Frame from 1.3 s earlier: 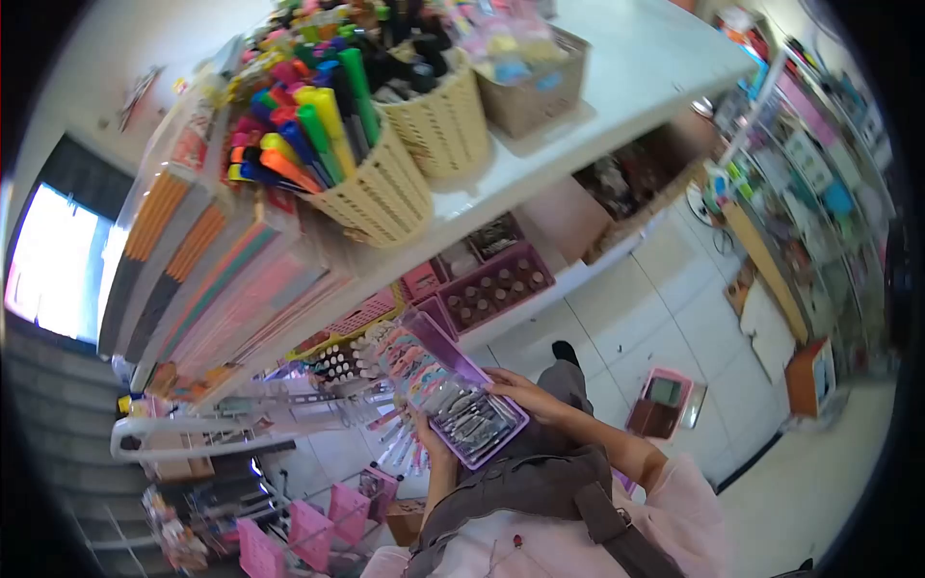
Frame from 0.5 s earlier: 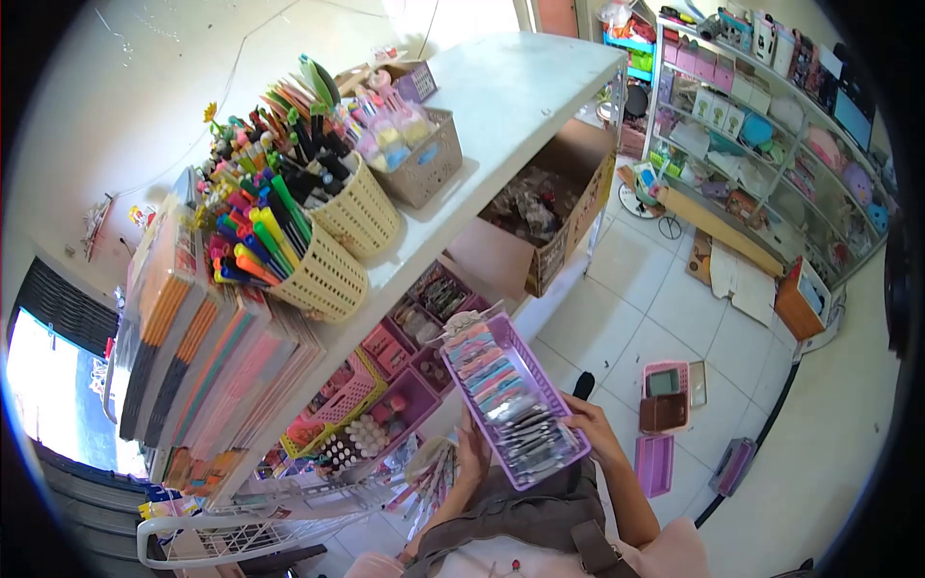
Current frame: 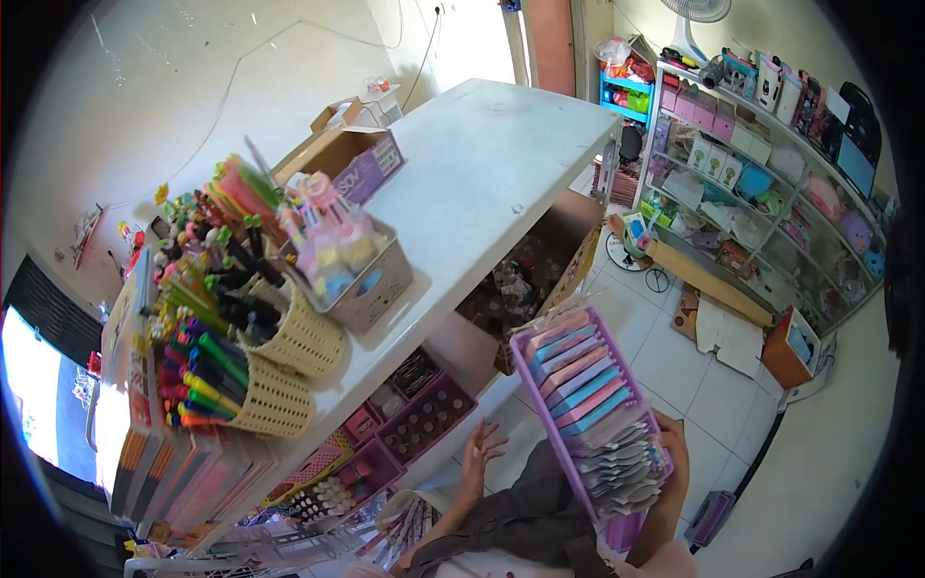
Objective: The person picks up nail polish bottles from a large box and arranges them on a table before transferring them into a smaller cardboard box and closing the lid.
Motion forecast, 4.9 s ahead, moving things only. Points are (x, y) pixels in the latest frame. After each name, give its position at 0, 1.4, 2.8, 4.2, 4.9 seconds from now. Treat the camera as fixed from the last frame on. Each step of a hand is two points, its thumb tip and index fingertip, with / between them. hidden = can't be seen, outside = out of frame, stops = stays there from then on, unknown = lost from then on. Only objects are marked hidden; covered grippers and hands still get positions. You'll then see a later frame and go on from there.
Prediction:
purple basket of packaged items: (593, 419) (488, 63) (332, 187) (320, 192) (320, 192)
purple Brasov cardboard box: (344, 159) (401, 149) (493, 115) (459, 179) (459, 179)
large brown cardboard box: (532, 282) (532, 282) (532, 282) (532, 282) (558, 276)
left hand: (476, 449)/(481, 419) (478, 130)/(468, 118) (556, 132)/(547, 110) (572, 212)/(567, 199) (485, 343)/(473, 346)
right hand: (655, 442)/(637, 407) (577, 51)/(544, 47) (352, 166)/(342, 172) (601, 219)/(593, 209) (595, 225)/(601, 232)

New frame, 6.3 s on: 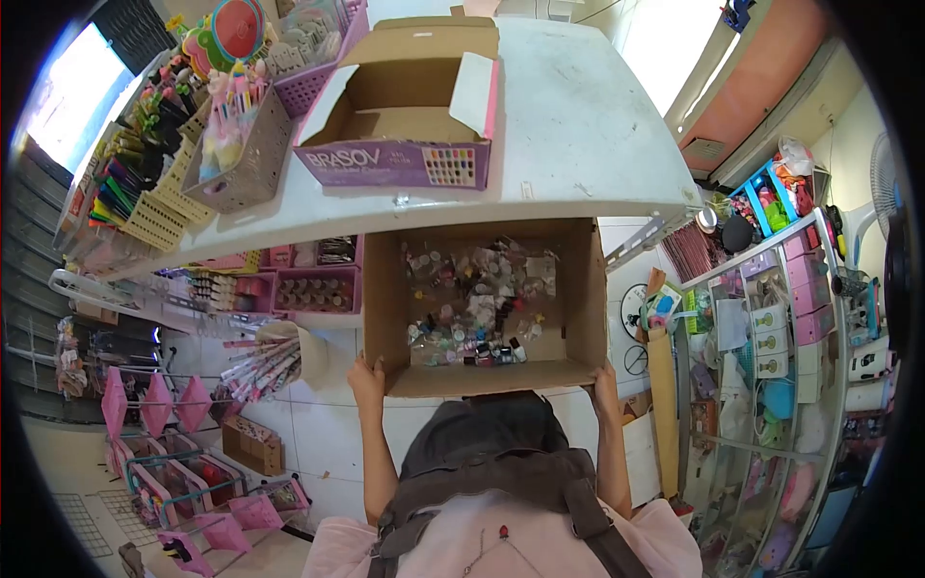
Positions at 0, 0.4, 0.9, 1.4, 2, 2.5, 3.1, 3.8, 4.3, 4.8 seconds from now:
large brown cardboard box: (484, 306) (476, 305) (476, 328) (471, 315) stops
bright red nail polish bottle: hidden hidden hidden hidden (609, 145) (539, 89) stops
deep pink nail polish bottle: hidden hidden hidden hidden hidden hidden (490, 369) (595, 121) stops
left hand: (379, 356)/(369, 350) (377, 352)/(367, 346) (388, 381)/(379, 375) (402, 370)/(381, 359) (446, 297)/(440, 279) (450, 299)/(442, 280) (491, 376)/(474, 331) (430, 324)/(426, 320) (435, 341)/(433, 339) (503, 267)/(505, 233)
right hand: (590, 371)/(589, 347) (598, 341)/(606, 320) (504, 310)/(508, 302) (508, 331)/(514, 314) (615, 149)/(630, 119) (539, 87)/(530, 49) (487, 371)/(467, 341) (588, 108)/(599, 98) (599, 99)/(613, 86) (500, 234)/(504, 227)

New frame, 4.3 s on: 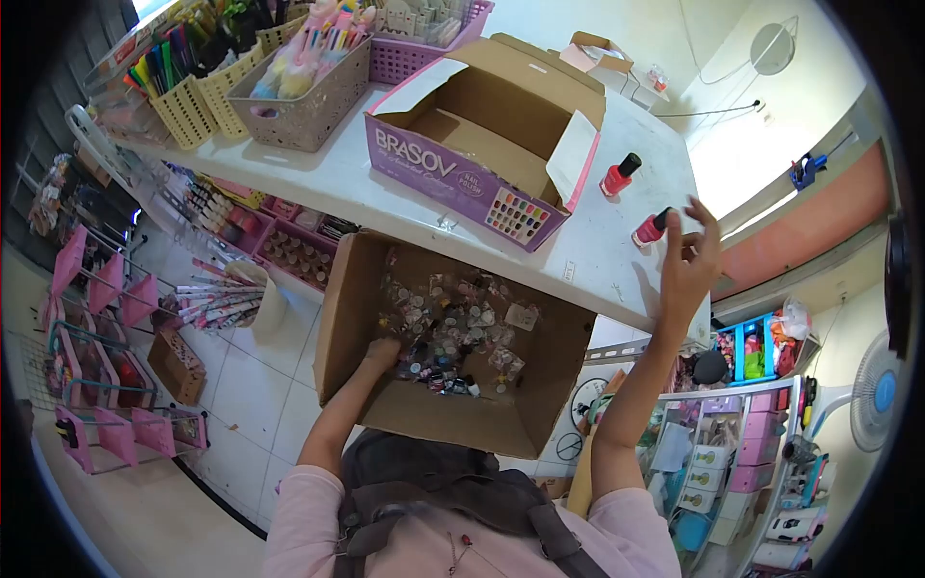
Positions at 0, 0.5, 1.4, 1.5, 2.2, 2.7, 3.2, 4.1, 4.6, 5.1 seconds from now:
coral pink nail polish bottle: hidden (544, 336) (634, 227) (637, 226) (643, 234) stops
light pink nail polish bottle: hidden hidden hidden hidden (736, 250) (684, 241) (676, 240) stops
black nail polish bottle: hidden hidden hidden hidden hidden hidden hidden (515, 356) (628, 214) (612, 210)
left hand: (397, 356)/(395, 353) (529, 341)/(550, 312) (635, 231)/(668, 208) (639, 238)/(673, 210) (475, 328)/(480, 320) (449, 320)/(452, 294) (454, 321)/(456, 291) (513, 374)/(525, 337) (632, 236)/(625, 205) (619, 226)/(606, 199)
right hand: (673, 215)/(689, 208) (508, 286)/(514, 281) (481, 301)/(490, 293) (504, 318)/(520, 311) (718, 242)/(734, 248) (668, 243)/(685, 240) (659, 253)/(683, 230) (526, 317)/(532, 310) (475, 316)/(483, 304) (472, 318)/(484, 307)

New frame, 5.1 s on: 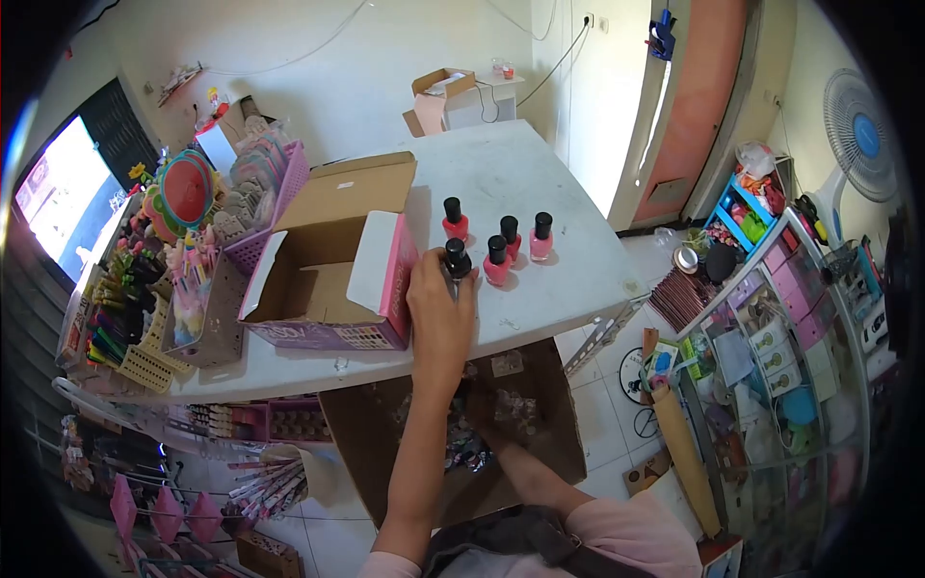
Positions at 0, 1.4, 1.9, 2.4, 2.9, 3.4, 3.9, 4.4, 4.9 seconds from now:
teal nail polish bottle: hidden hidden hidden (481, 444) (468, 288) (474, 282) stops
white nail polish bottle: hidden hidden hidden hidden hidden hidden (565, 405) (547, 283) (534, 273)
left hand: (473, 270)/(447, 258) (468, 395)/(457, 383) (465, 397)/(454, 380) (484, 451)/(471, 427) (473, 308)/(457, 290) (486, 314)/(453, 288) (460, 456)/(456, 447) (477, 458)/(465, 452) (463, 463)/(455, 460)
right hand: (466, 391)/(470, 377) (573, 251)/(587, 222) (570, 249)/(598, 220) (505, 422)/(508, 416) (506, 441)/(506, 437) (509, 442)/(511, 435) (561, 417)/(570, 392) (542, 295)/(561, 277) (537, 376)/(551, 355)

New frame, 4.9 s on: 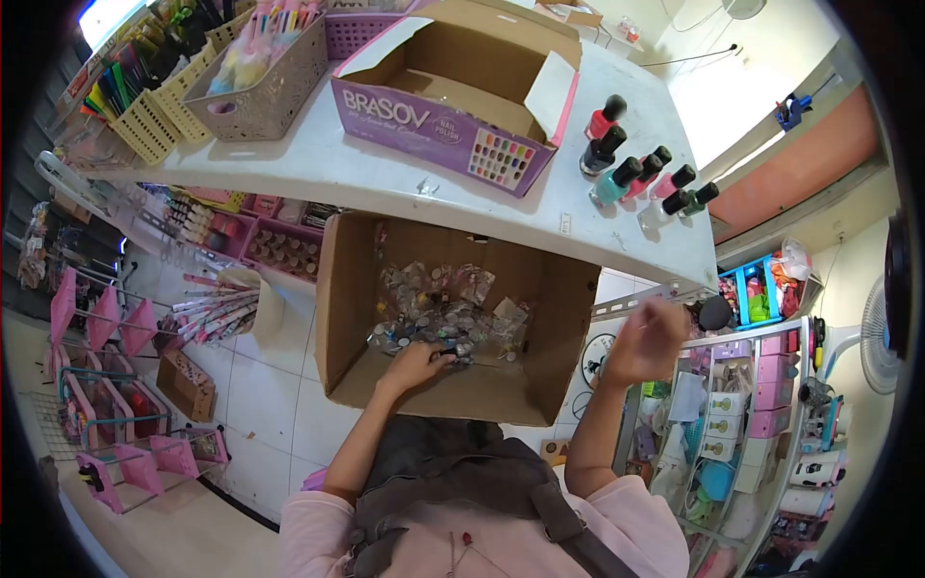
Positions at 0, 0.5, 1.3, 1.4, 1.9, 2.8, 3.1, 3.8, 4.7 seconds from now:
silver nail polish bottle: (451, 351) (504, 358) (703, 257) (698, 234) (689, 222) (691, 214) stops
blue-gray nail polish bottle: hidden hidden hidden hidden hidden hidden hidden (685, 303) (704, 229)
left hand: (448, 359)/(438, 353) (484, 376)/(480, 351) (454, 370)/(449, 358) (454, 370)/(449, 353) (443, 363)/(435, 343) (423, 342)/(421, 328) (414, 345)/(401, 331) (423, 334)/(410, 321) (594, 252)/(603, 208)
right hand: (618, 306)/(646, 293) (505, 377)/(514, 330) (674, 257)/(702, 255) (680, 236)/(703, 240) (680, 229)/(702, 226) (458, 367)/(466, 342) (463, 368)/(475, 350) (672, 322)/(677, 293) (685, 286)/(714, 290)

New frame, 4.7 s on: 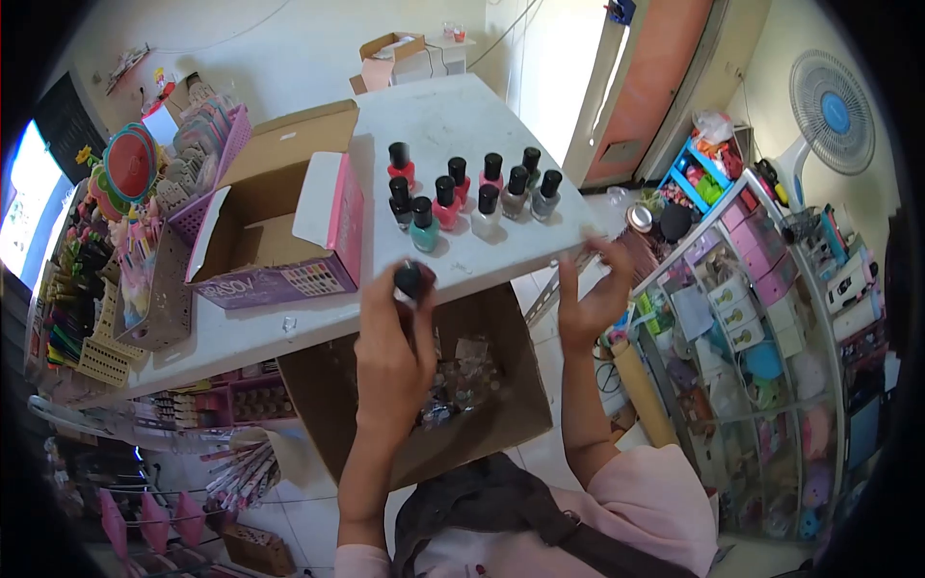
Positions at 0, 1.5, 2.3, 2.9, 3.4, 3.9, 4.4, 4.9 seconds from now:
dark maroon nail polish bottle: (413, 282) (392, 240) stops
brick red nail polish bottle: hidden hidden (450, 393) (454, 396) (552, 266) (521, 222) (513, 224) (513, 224)
purple nail polish bottle: hidden hidden hidden hidden hidden (414, 411) (425, 442) (495, 279)
left hand: (421, 304)/(397, 270) (423, 415)/(418, 411) (424, 413)/(406, 405) (425, 414)/(410, 406) (412, 427)/(402, 417) (414, 427)/(397, 408) (413, 448)/(418, 408) (419, 403)/(415, 395)
right hand: (552, 263)/(584, 246) (434, 397)/(443, 369) (487, 385)/(419, 354) (481, 382)/(437, 366) (527, 272)/(570, 252) (513, 236)/(540, 216) (443, 435)/(412, 435) (460, 293)/(483, 270)

